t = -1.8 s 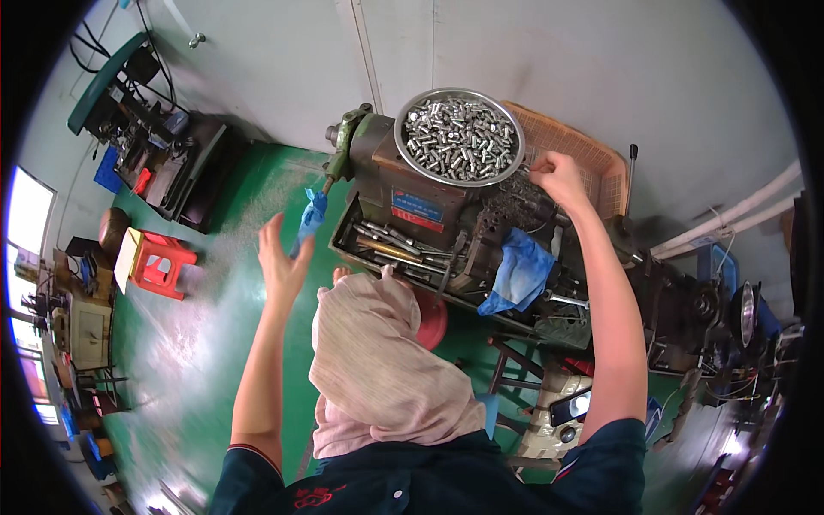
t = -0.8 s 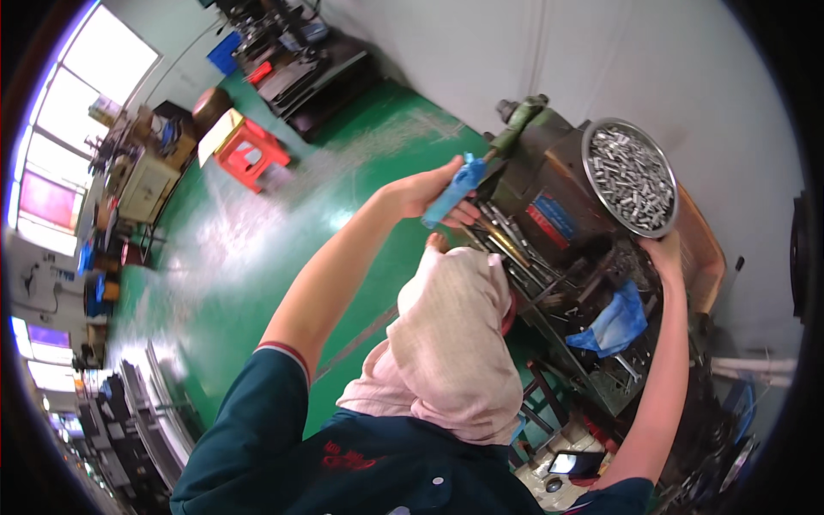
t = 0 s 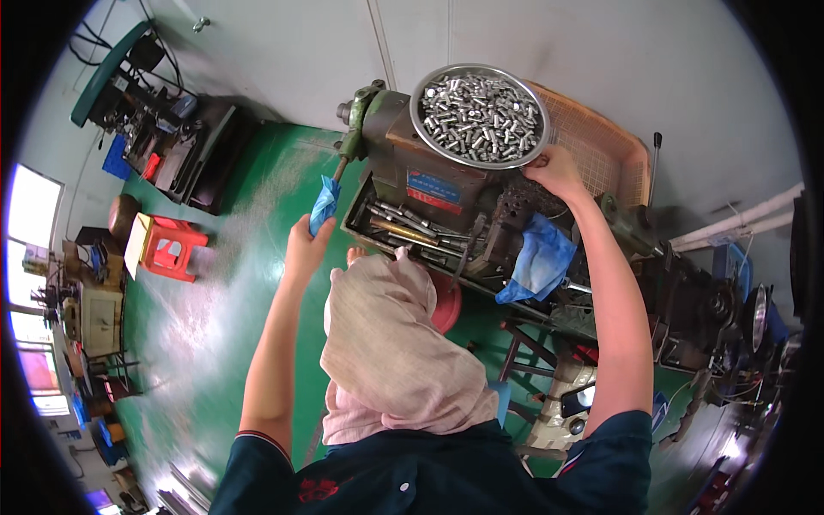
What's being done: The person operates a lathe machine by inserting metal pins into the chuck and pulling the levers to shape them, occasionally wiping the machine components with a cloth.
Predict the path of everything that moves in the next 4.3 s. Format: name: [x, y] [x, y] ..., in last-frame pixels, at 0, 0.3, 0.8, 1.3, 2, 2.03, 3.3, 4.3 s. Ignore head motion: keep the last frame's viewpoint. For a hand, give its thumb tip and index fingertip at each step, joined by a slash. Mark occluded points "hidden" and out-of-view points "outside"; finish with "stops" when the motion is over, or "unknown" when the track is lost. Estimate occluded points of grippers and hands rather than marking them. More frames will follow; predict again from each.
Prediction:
lathe lever with blue-wrapped handle: [330, 192] [326, 192] [328, 194] [323, 188] [296, 183] stops
steel lever with black knob: [655, 162] [655, 162] [655, 162] [655, 162] [655, 162] [655, 162] [670, 252] [668, 252]
left hand: [333, 221]/[320, 232] [329, 221]/[311, 230] [331, 221]/[312, 229] [326, 220]/[307, 219] [287, 212]/[276, 203] stops
right hand: [528, 172]/[528, 166] [524, 172]/[523, 167] [520, 175]/[517, 163] [519, 168]/[516, 153] [650, 168]/[658, 173] [655, 173]/[663, 177] [681, 267]/[687, 286] [680, 269]/[685, 290]

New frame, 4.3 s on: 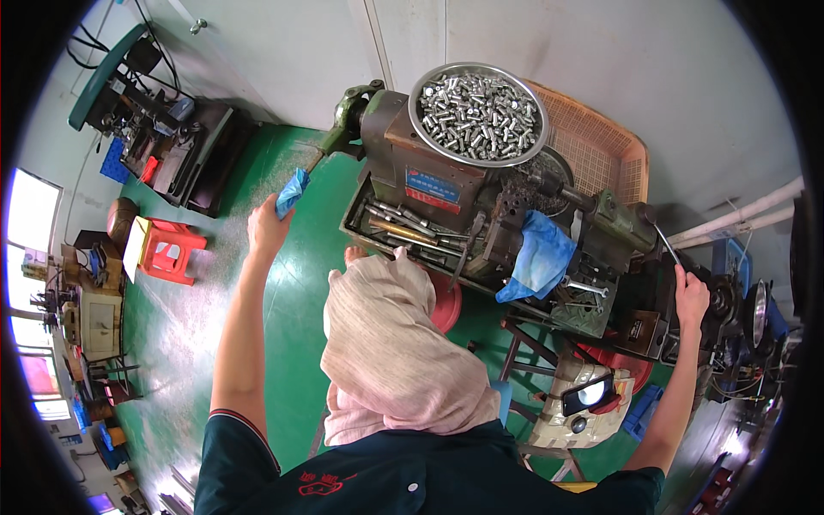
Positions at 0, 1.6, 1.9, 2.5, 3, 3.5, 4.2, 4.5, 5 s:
lathe lever with blue-wrapped handle: [297, 183] [299, 183] [298, 183] [298, 182] [297, 183] [296, 182] [295, 185] [310, 191] [325, 194]
steel lever with black knob: [669, 248] [671, 251] [670, 252] [669, 251] [668, 251] [677, 232] [675, 198] stops
left hand: [291, 210]/[280, 204] [293, 210]/[280, 203] [293, 211]/[281, 201] [292, 210]/[282, 198] [291, 209]/[281, 198] [289, 210]/[279, 200] [291, 212]/[278, 201] [308, 221]/[297, 215] [322, 226]/[309, 222]
right hand: [680, 266]/[686, 287] [678, 267]/[685, 287] [679, 266]/[685, 288] [678, 267]/[684, 288] [677, 267]/[683, 289] [691, 239]/[703, 242] [519, 168]/[519, 163] [518, 169]/[519, 164] [530, 166]/[532, 159]

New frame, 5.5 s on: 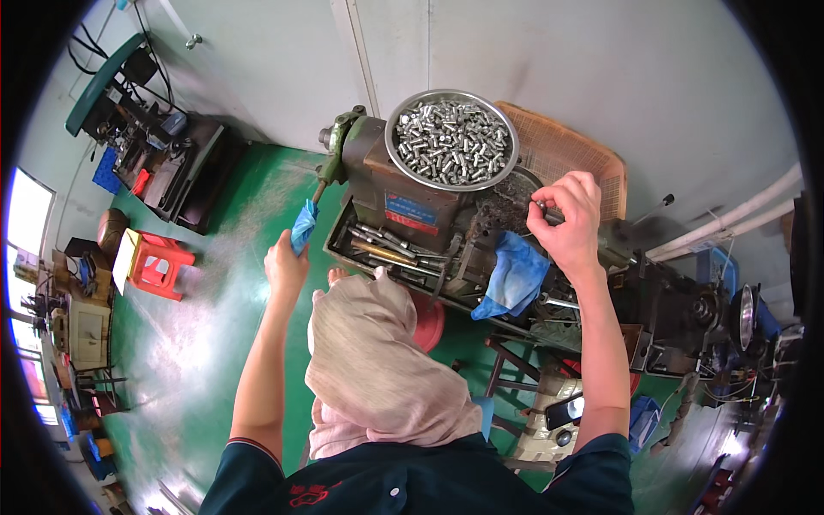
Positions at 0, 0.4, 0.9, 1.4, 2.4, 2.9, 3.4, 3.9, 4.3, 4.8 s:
lathe lever with blue-wrapped handle: [308, 215] [309, 214] [299, 222] [298, 232] [301, 236] [303, 229] [310, 216] stops
small metal pin: [542, 205] [530, 241] hidden hidden hidden [559, 172] [581, 219] [578, 234] hidden hidden
left hand: [304, 246]/[293, 236] [304, 246]/[292, 235] [295, 252]/[280, 239] [296, 253]/[286, 256] [296, 258]/[286, 260] [298, 254]/[288, 256] [304, 246]/[294, 235] stops
right hand: [541, 207]/[543, 201] [530, 242]/[532, 236] [566, 186]/[567, 184] [561, 214]/[562, 209] [546, 215]/[552, 215] [563, 173]/[561, 172] [586, 218]/[581, 212] [583, 233]/[577, 230] [554, 226]/[552, 215] [522, 268]/[525, 263]

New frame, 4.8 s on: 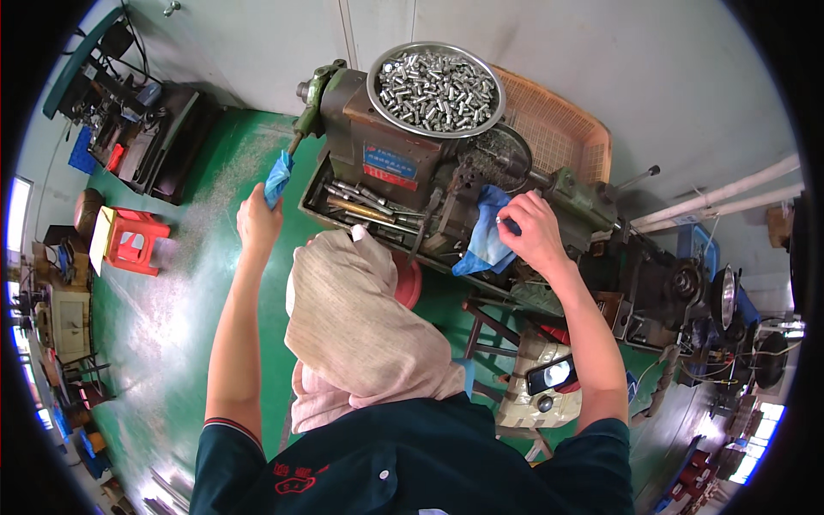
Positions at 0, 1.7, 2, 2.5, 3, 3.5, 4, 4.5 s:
lathe lever with blue-wrapped handle: [282, 166] [287, 169] [284, 168] [283, 170] [284, 171] [285, 169] [257, 163] [257, 163]
steel lever with black knob: [639, 178] [639, 178] [639, 178] [639, 178] [639, 178] [639, 178] [639, 178] [633, 213]
small metal pin: hidden [469, 119] [514, 112] hidden hidden hidden hidden hidden
left hand: [277, 199]/[266, 190] [284, 202]/[272, 193] [280, 202]/[268, 192] [279, 201]/[267, 196] [280, 202]/[267, 199] [280, 202]/[268, 196] [248, 190]/[239, 180] [249, 189]/[239, 180]
right hand: [504, 224]/[508, 220] [479, 118]/[482, 117] [518, 113]/[522, 109] [481, 144]/[482, 139] [475, 151]/[476, 145] [474, 149]/[475, 141] [565, 130]/[568, 131] [648, 221]/[656, 230]

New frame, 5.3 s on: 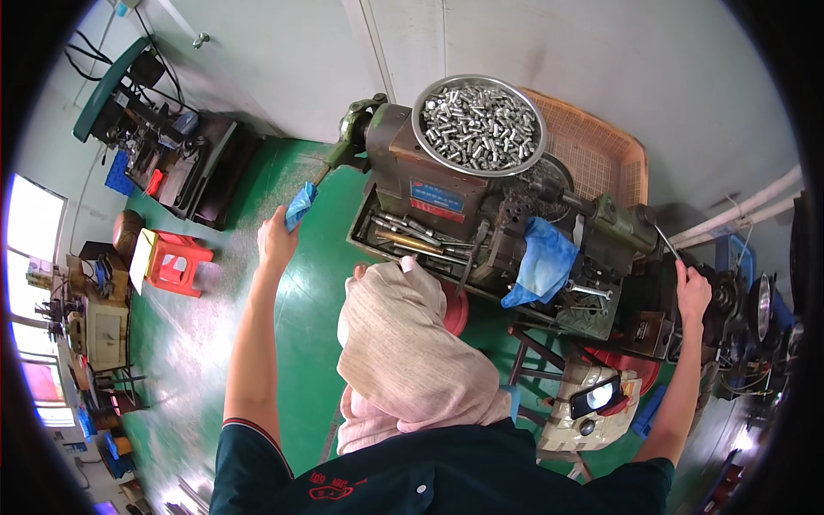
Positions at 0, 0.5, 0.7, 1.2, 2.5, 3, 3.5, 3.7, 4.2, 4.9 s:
lathe lever with blue-wrapped handle: [306, 196] [307, 195] [308, 195] [307, 195] [305, 196] [332, 204] [329, 206] [331, 204] stops
steel lever with black knob: [669, 246] [670, 246] [668, 246] [668, 246] [679, 202] stops
left hand: [297, 223]/[287, 215] [297, 221]/[288, 215] [297, 222]/[289, 215] [298, 222]/[289, 214] [298, 223]/[288, 213] [328, 238]/[316, 231] stops
right hand: [680, 261]/[688, 281] [680, 262]/[688, 280] [679, 262]/[687, 280] [678, 263]/[686, 284] [522, 178]/[523, 170] [520, 178]/[521, 169] [562, 167]/[563, 159] [569, 171]/[570, 162] [557, 141]/[561, 132] [506, 143]/[509, 136]

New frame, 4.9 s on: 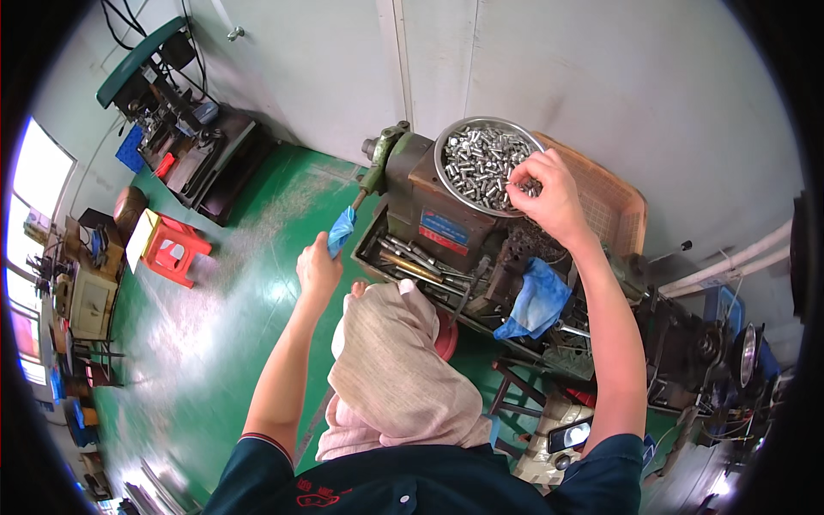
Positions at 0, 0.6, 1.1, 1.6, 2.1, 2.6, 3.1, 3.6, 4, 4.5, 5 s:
lathe lever with blue-wrapped handle: [346, 220] [341, 220] [341, 220] [342, 221] [315, 209] stops
steel lever with black knob: [671, 254] [671, 254] [671, 254] [671, 254] [671, 254] [661, 282] [658, 294] [657, 294] [657, 296] [656, 296] [670, 251]
left hand: [337, 252]/[325, 243] [333, 251]/[323, 243] [334, 252]/[321, 240] [332, 252]/[322, 240] [300, 232]/[296, 223] stops
right hand: [517, 186]/[520, 179] [532, 212]/[534, 203] [525, 220]/[527, 213] [523, 218]/[526, 210] [592, 202]/[594, 202] [673, 293]/[682, 298] [667, 310]/[674, 328] [666, 310]/[672, 328] [664, 311]/[671, 330] [664, 313]/[669, 332] [596, 217]/[601, 209]

